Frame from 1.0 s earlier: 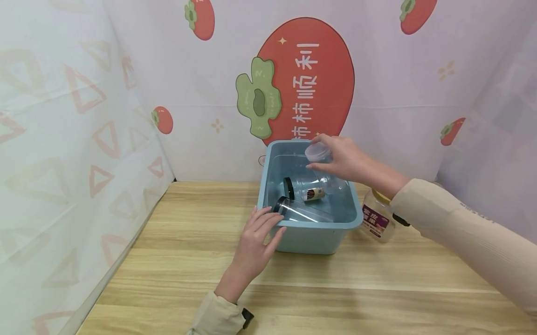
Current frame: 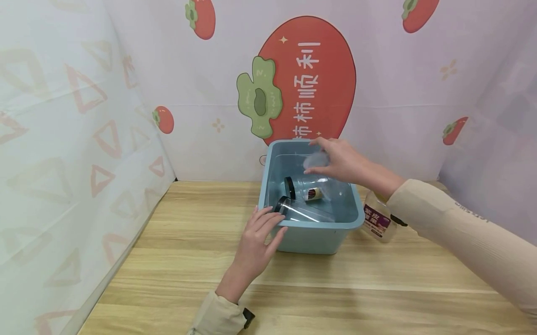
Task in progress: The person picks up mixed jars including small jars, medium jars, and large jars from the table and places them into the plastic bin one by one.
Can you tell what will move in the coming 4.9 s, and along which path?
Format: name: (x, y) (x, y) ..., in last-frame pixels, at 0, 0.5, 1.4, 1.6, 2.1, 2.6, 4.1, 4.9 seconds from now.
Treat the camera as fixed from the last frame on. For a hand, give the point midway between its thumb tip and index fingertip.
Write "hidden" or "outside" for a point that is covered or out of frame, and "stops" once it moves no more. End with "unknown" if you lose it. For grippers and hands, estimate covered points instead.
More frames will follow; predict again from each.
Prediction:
small clear jar with translucent lid: (324, 177) (309, 204) stops
right hand: (308, 159) (315, 158) (323, 157) (325, 156) (331, 160) (335, 162) (344, 166) (350, 173)

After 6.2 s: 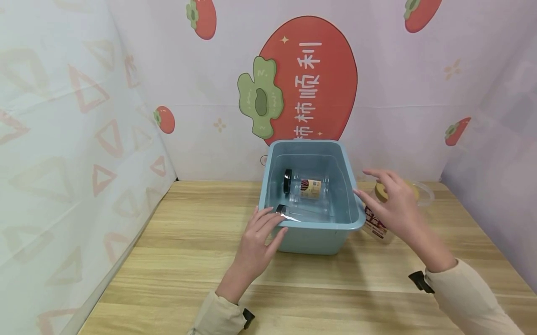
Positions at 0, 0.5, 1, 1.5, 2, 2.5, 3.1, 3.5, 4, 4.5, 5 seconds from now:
right hand: (362, 183) (366, 186) (372, 188) (375, 189) (378, 189) (382, 191) (386, 192) (389, 193) (391, 193) stops

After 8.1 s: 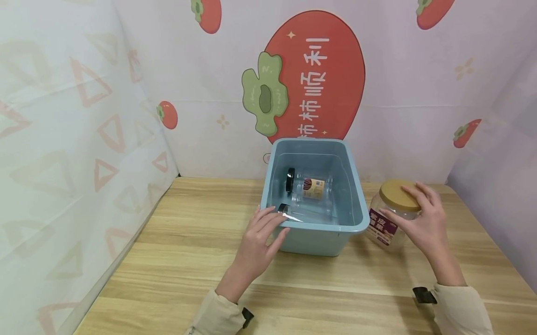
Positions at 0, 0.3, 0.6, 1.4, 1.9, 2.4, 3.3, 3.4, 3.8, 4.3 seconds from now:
large clear jar with yellow lid and purple label: (393, 213) (393, 213) (394, 213) (395, 214) (397, 213) (399, 211) (403, 207) (404, 207) (405, 204) (407, 200)
right hand: (397, 202) (398, 199) (398, 200) (397, 201) (401, 200) (400, 197) (403, 193) (404, 192) (405, 191) (406, 187)

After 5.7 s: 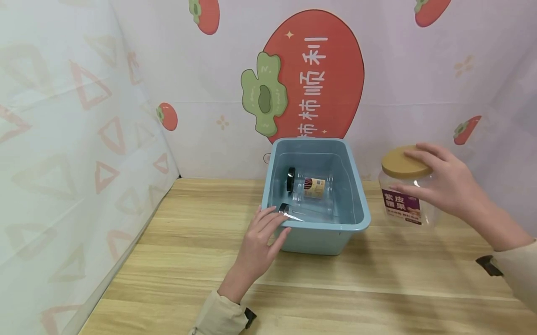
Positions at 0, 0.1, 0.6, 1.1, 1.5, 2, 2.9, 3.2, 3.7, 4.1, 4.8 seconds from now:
large clear jar with yellow lid and purple label: (408, 187) (408, 186) (407, 183) (408, 178) (408, 173) (406, 170) (402, 163) (399, 162) (395, 159) (392, 157) (389, 154)
right hand: (406, 174) (406, 173) (404, 168) (401, 163) (399, 157) (396, 155) (390, 147) (387, 144) (382, 140) (379, 138) (375, 135)

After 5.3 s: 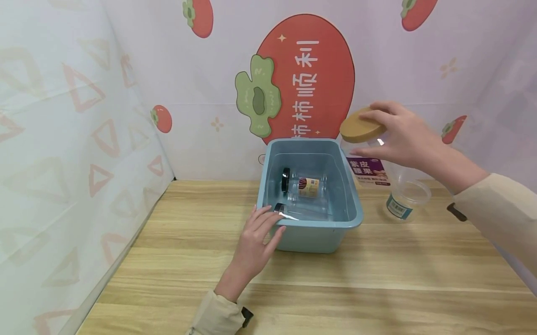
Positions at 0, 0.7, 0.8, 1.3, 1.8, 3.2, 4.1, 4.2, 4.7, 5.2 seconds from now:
large clear jar with yellow lid and purple label: (374, 151) (367, 149) (365, 149) (360, 149) (355, 150) (339, 155) (330, 161) (329, 162) (324, 165) (321, 169)
right hand: (360, 133) (351, 132) (349, 132) (344, 133) (337, 135) (320, 142) (310, 147) (309, 148) (304, 152) (300, 156)

